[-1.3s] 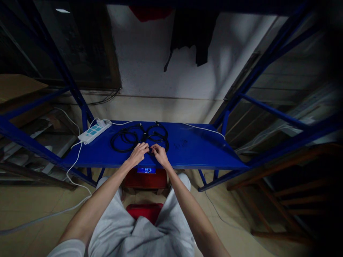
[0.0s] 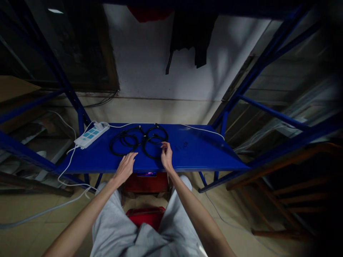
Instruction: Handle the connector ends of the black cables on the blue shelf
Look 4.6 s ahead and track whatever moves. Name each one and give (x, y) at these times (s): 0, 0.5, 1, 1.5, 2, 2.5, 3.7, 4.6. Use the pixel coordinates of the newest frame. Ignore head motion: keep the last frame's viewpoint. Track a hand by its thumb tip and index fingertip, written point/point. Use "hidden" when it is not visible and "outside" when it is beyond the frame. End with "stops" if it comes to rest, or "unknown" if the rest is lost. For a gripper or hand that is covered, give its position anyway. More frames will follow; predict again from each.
coiled black cable: (154, 148) (157, 150) (151, 137) (125, 141) (96, 155) (101, 151) stops
coiled black cable: (123, 145) (123, 145) (123, 145) (126, 144) (129, 144) (131, 144) (153, 148) (145, 144)
left hand: (133, 161)/(138, 154) (122, 167)/(122, 165) (127, 153)/(125, 146) (137, 157)/(136, 149) (136, 156)/(136, 147) (134, 156)/(136, 150) (134, 146)/(140, 146) (137, 143)/(135, 154)
right hand: (165, 148)/(162, 144) (154, 161)/(157, 160) (157, 134)/(155, 139) (114, 135)/(115, 138) (97, 163)/(92, 162) (126, 150)/(123, 147) (164, 142)/(163, 145) (157, 135)/(160, 146)

